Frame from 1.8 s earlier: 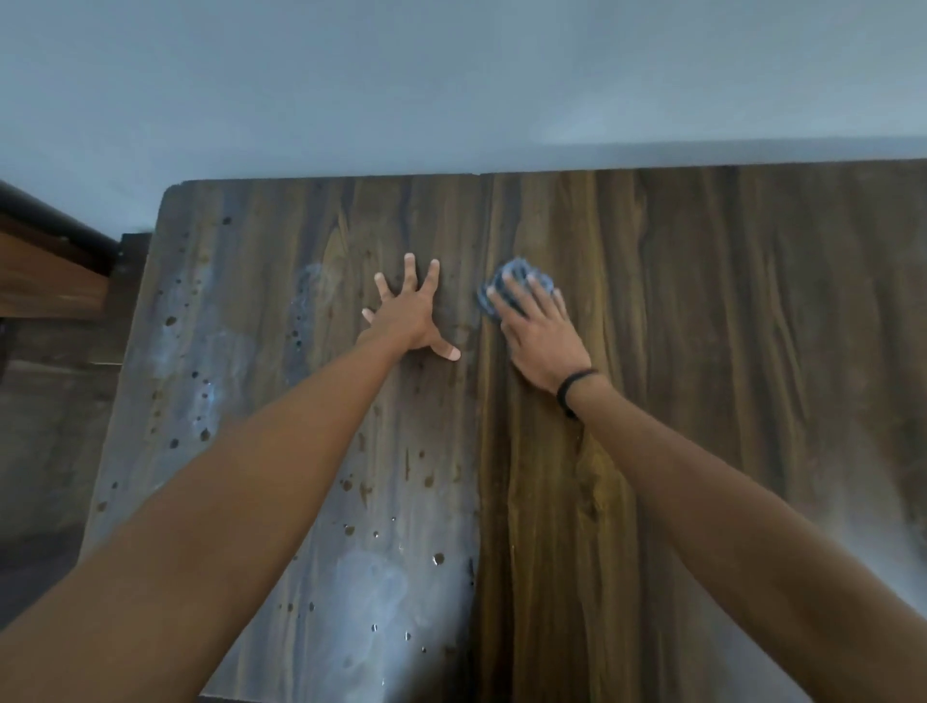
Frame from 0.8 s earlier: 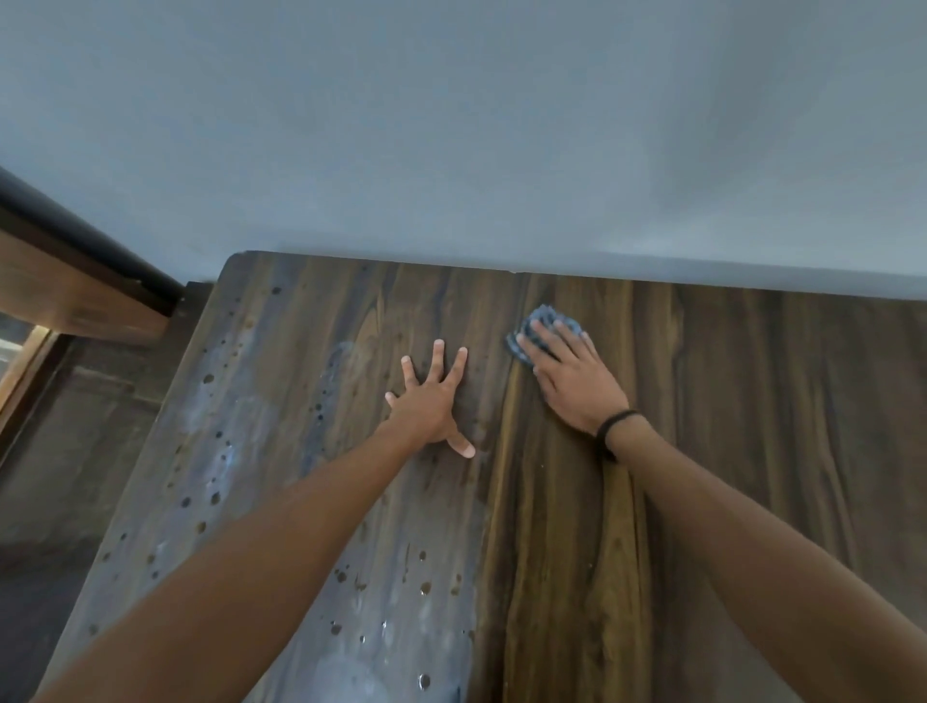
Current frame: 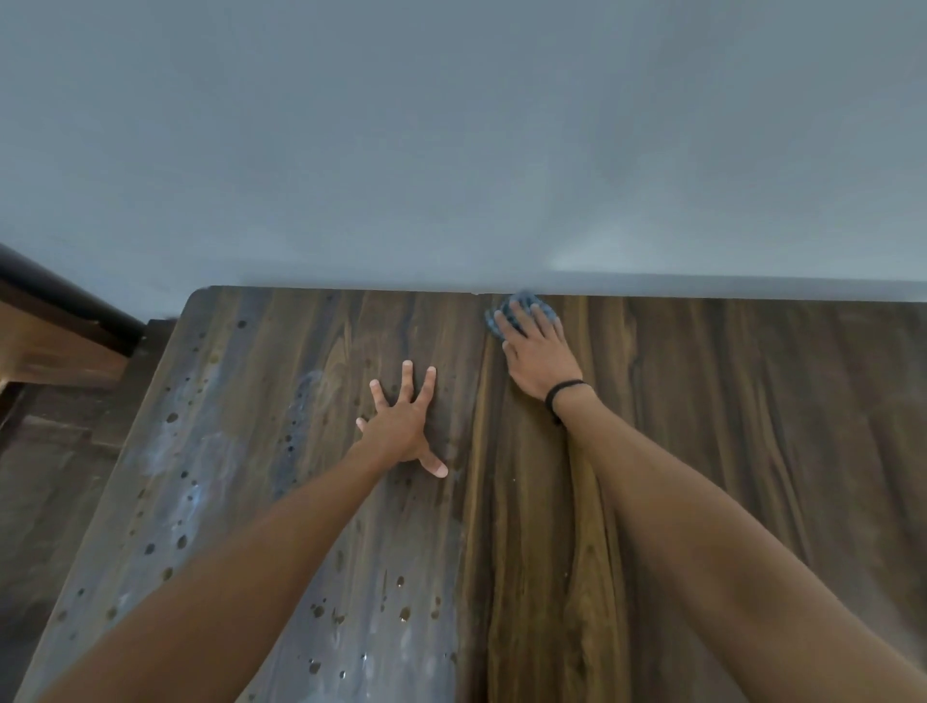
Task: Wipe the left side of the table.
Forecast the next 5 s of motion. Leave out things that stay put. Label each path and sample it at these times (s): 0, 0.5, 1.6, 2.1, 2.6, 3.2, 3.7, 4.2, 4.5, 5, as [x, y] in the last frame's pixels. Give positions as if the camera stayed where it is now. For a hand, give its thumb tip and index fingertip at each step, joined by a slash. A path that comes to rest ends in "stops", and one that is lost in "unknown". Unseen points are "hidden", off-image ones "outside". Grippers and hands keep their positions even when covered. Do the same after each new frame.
blue checked cloth: [521, 316] [534, 311] [488, 365] [489, 369] [444, 454] [431, 542] [417, 575] [435, 554] [443, 544] [435, 588]
left hand: [444, 479]/[433, 372] [444, 479]/[432, 370] [425, 483]/[406, 379] [365, 524]/[356, 408] [356, 598]/[354, 465] [347, 629]/[352, 486] stops
right hand: [509, 343]/[501, 311] [521, 338]/[514, 306] [489, 394]/[472, 362] [481, 397]/[472, 364] [444, 495]/[430, 457] [432, 581]/[410, 539] [422, 618]/[396, 578] [440, 591]/[419, 548] [438, 590]/[424, 540] [432, 636]/[415, 585]

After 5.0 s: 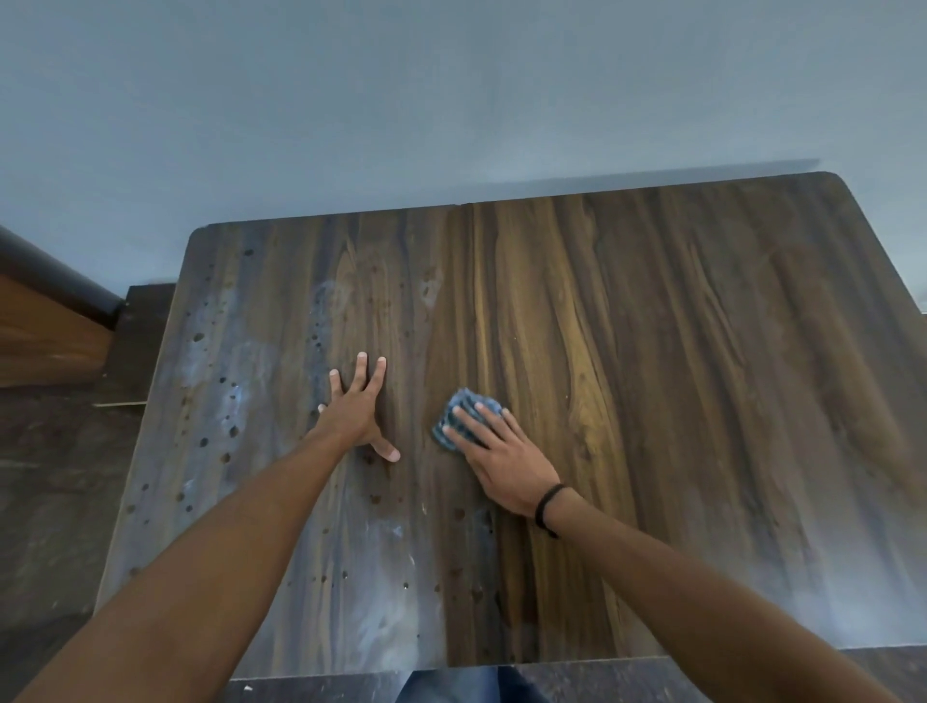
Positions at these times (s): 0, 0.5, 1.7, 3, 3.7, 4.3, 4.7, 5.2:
blue checked cloth: [468, 419] [467, 455] [467, 585] [472, 549] [408, 555] [434, 442] [420, 423] [401, 427]
left hand: [396, 465]/[380, 360] [398, 468]/[378, 373] [381, 605]/[358, 489] [364, 638]/[336, 522] [333, 606]/[306, 490] [333, 603]/[304, 488] [353, 495]/[334, 393] [345, 499]/[335, 400]
right hand: [471, 453]/[451, 420] [476, 490]/[449, 462] [483, 623]/[446, 595] [467, 588]/[451, 546] [427, 585]/[392, 563] [430, 482]/[415, 446] [420, 461]/[402, 429] [417, 456]/[388, 438]

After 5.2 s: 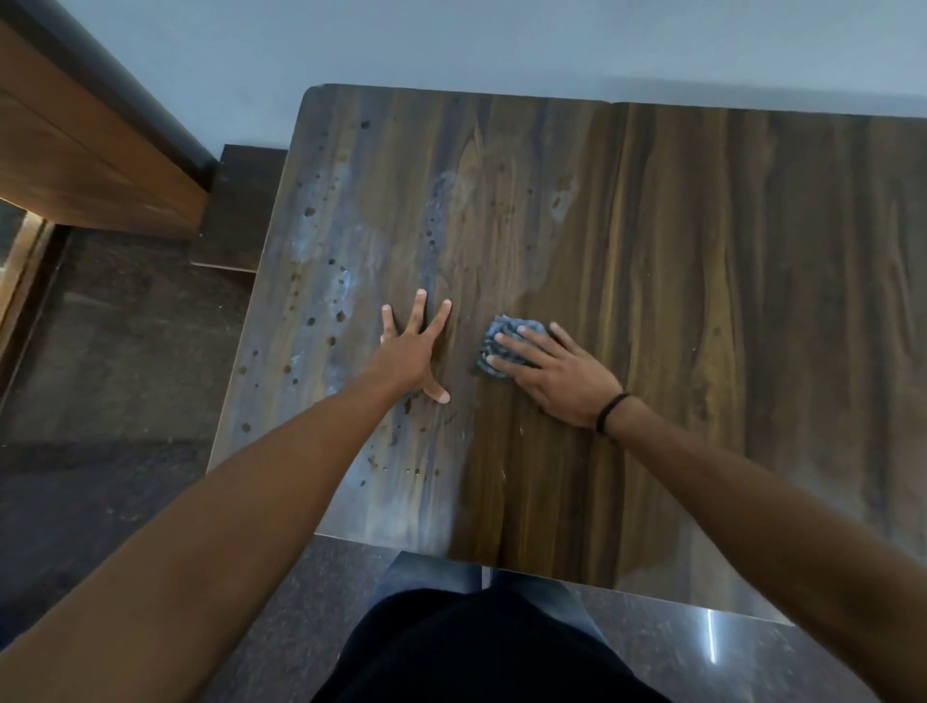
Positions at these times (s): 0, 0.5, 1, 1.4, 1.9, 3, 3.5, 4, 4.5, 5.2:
blue checked cloth: [511, 346] [533, 296] [573, 208] [587, 190] [549, 188] [575, 113] [542, 124] [539, 97] [507, 123] [517, 181]
left hand: [443, 405]/[444, 305] [452, 344]/[456, 246] [448, 345]/[455, 246] [455, 338]/[458, 244] [458, 282]/[463, 192] [457, 282]/[463, 188] [457, 281]/[464, 189] [457, 281]/[464, 188] [458, 278]/[464, 189] [415, 335]/[403, 239]
right hand: [523, 379]/[495, 355] [540, 325]/[517, 298] [562, 239]/[556, 210] [570, 216]/[569, 185] [542, 221]/[534, 190] [558, 141]/[555, 111] [543, 148]/[530, 122] [522, 125]/[519, 96] [510, 149]/[495, 122] [519, 210]/[503, 181]

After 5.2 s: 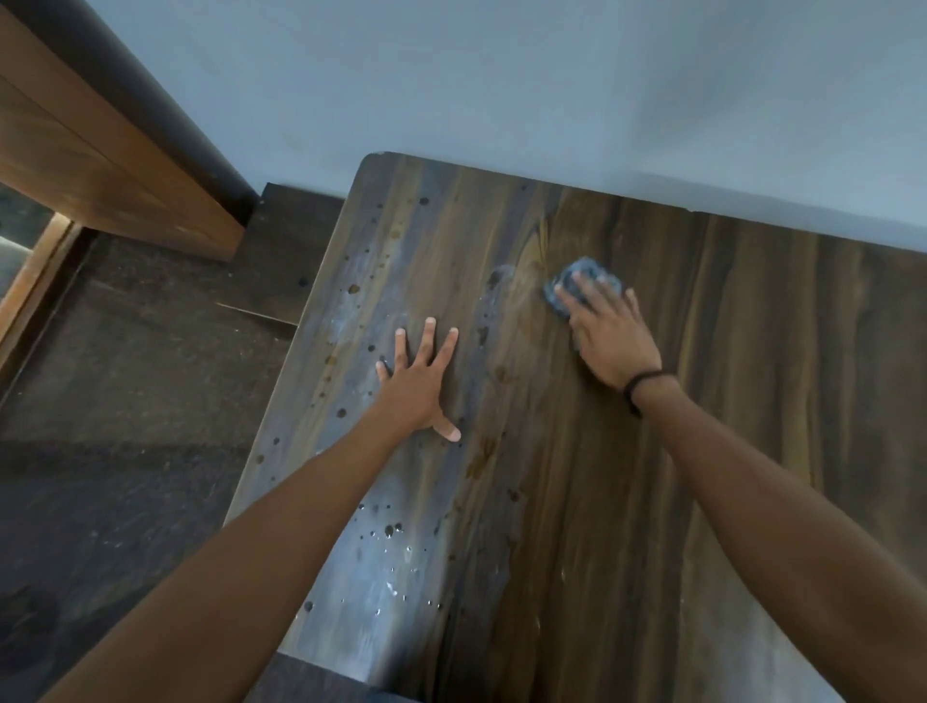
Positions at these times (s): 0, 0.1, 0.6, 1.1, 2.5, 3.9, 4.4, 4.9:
blue checked cloth: [582, 287] [605, 258] [542, 301] [569, 321] [532, 396] [479, 571] [467, 648] [488, 605]
left hand: [453, 442]/[450, 333] [452, 441]/[451, 331] [450, 441]/[450, 330] [454, 443]/[451, 329] [412, 539]/[424, 419] [371, 630]/[397, 510] [370, 629]/[397, 511] [355, 655]/[379, 530]
right hand: [581, 319]/[566, 284] [585, 288]/[585, 252] [542, 334]/[526, 301] [559, 352]/[552, 317] [526, 426]/[513, 387] [475, 617]/[458, 569] [478, 694]/[449, 650] [484, 652]/[471, 602]

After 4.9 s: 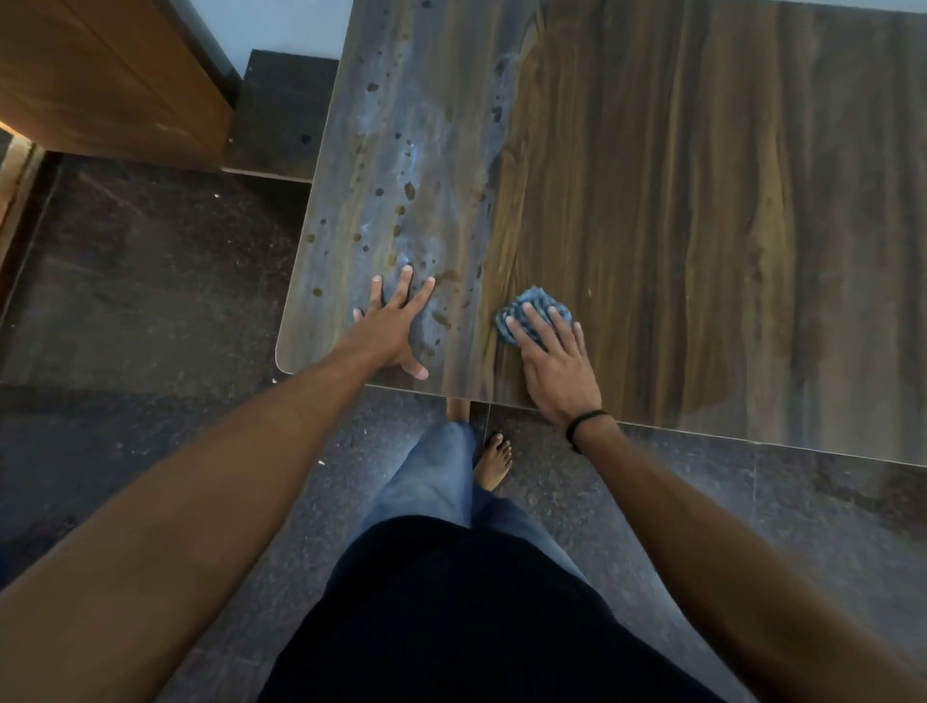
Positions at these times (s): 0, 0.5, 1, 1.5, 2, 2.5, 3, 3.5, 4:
blue checked cloth: [532, 317] [488, 375] [496, 331] [506, 291] [460, 320] [474, 280] [500, 211] [473, 211] [494, 150]
left hand: [422, 382]/[428, 282] [422, 387]/[414, 285] [410, 391]/[393, 295] [410, 392]/[391, 294] [411, 390]/[393, 292] [417, 316]/[406, 221] [418, 289]/[408, 194] [414, 283]/[407, 188] [424, 206]/[415, 112]
right hand: [532, 357]/[517, 319] [496, 413]/[473, 378] [501, 363]/[479, 332] [499, 328]/[485, 291] [471, 355]/[444, 325] [482, 311]/[458, 282] [490, 245]/[482, 211] [475, 246]/[459, 217] [496, 182]/[482, 150]

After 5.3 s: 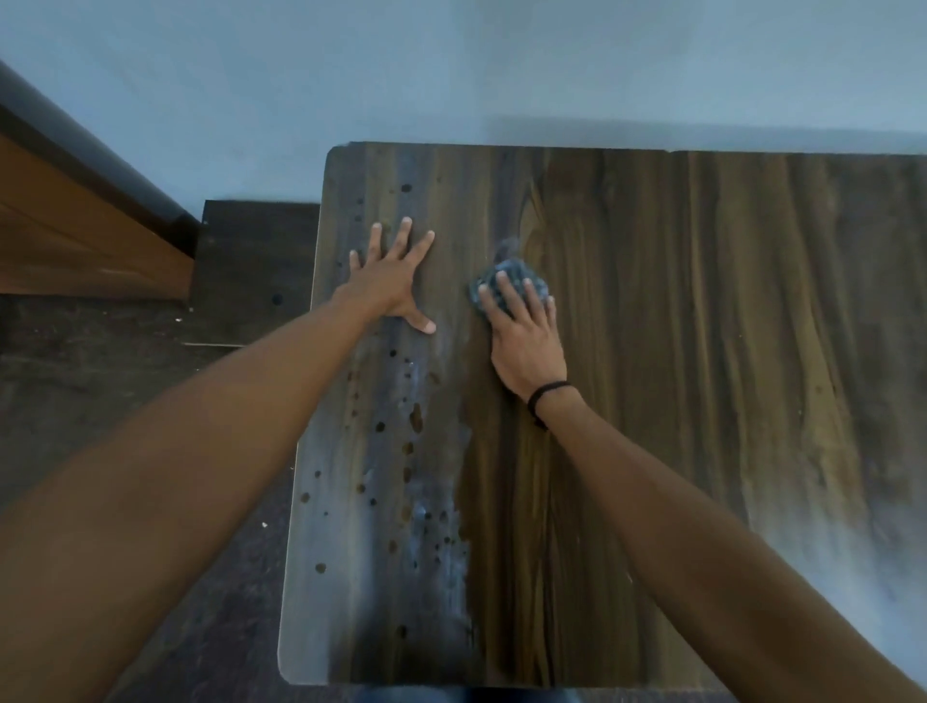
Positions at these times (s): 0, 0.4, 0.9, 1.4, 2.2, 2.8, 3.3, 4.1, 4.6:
blue checked cloth: [508, 290] [507, 259] [523, 204] [545, 159] [484, 159] [496, 217] [480, 296] [500, 383] [460, 496]
left hand: [434, 339]/[427, 235] [429, 337]/[431, 230] [431, 334]/[425, 221] [431, 331]/[419, 219] [431, 330]/[419, 218] [432, 334]/[421, 219] [409, 422]/[390, 309] [396, 492]/[393, 374] [405, 583]/[391, 457]
right hand: [499, 325]/[489, 285] [501, 299]/[489, 263] [524, 236]/[507, 204] [527, 189]/[524, 154] [484, 188]/[469, 154] [496, 252]/[483, 218] [475, 337]/[460, 296] [499, 423]/[480, 382] [466, 541]/[439, 503]

